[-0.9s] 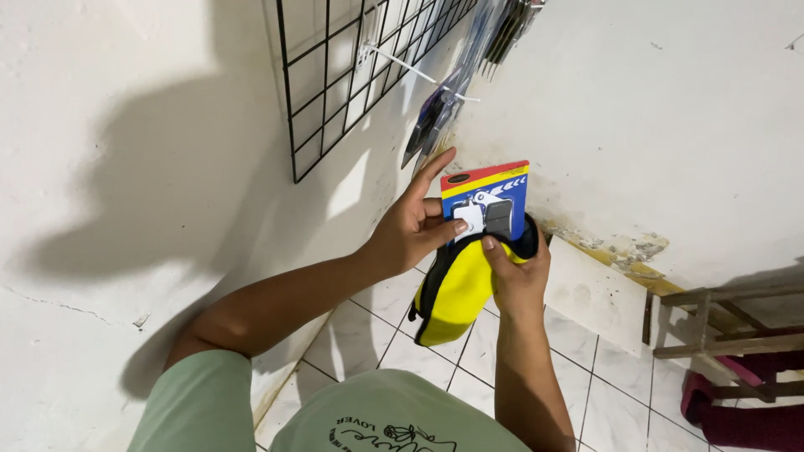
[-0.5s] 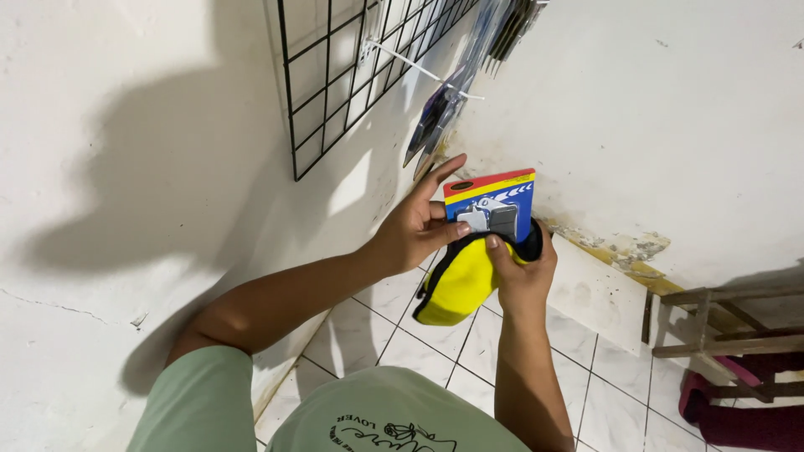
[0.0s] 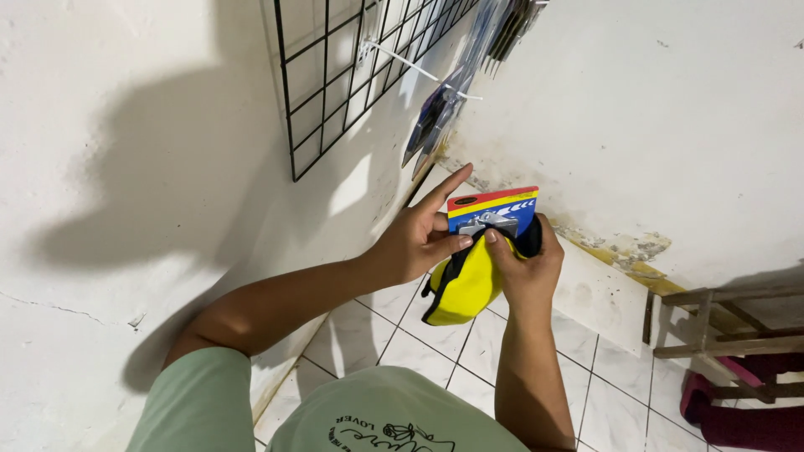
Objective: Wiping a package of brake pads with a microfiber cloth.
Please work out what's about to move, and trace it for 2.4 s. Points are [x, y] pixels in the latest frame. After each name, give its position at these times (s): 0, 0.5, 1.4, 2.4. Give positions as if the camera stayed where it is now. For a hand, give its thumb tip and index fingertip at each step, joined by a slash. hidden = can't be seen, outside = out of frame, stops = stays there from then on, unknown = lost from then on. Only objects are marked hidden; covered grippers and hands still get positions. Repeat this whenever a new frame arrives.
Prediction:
left hand: [466, 242]/[467, 165] [466, 252]/[467, 167] [464, 252]/[471, 167] [454, 245]/[453, 152]
right hand: [482, 232]/[505, 225] [494, 236]/[508, 220] [489, 235]/[503, 216] [484, 262]/[504, 216]

